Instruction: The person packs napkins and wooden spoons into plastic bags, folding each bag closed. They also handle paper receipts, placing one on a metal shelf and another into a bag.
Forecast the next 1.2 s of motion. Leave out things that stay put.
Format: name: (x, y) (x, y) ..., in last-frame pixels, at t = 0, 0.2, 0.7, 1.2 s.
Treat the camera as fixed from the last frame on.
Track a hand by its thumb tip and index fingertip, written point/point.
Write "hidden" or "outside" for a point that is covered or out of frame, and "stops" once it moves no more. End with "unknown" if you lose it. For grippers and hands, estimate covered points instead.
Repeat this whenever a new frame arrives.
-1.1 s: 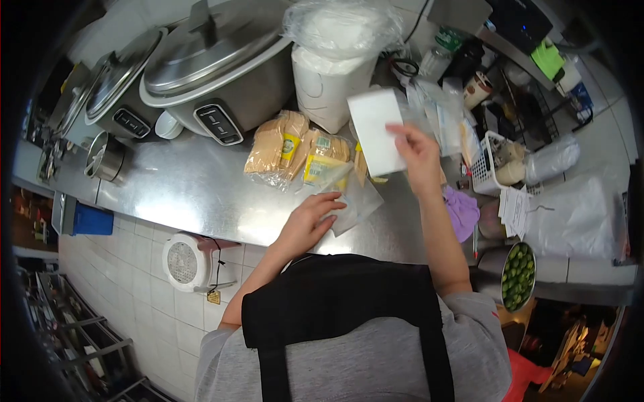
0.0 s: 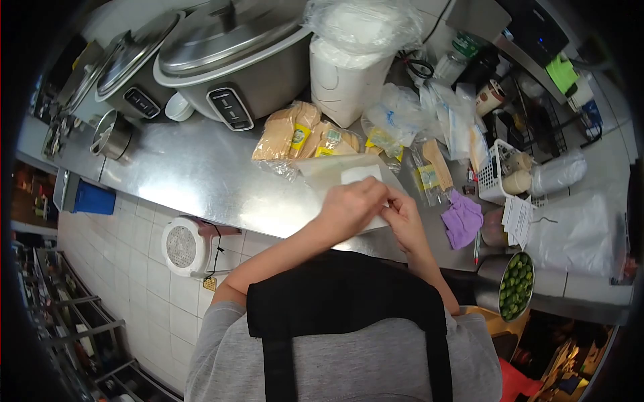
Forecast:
white folded napkin: (361, 178) (346, 178) (299, 189) (282, 195)
clear plastic bag: (347, 178) (347, 182) (320, 190) (308, 204)
left hand: (382, 200)/(382, 195) (385, 217)/(386, 212) (383, 235)/(382, 230) (297, 221)/(297, 215)
right hand: (376, 209)/(369, 184) (365, 193)/(354, 173) (319, 196)/(312, 178) (296, 210)/(288, 205)

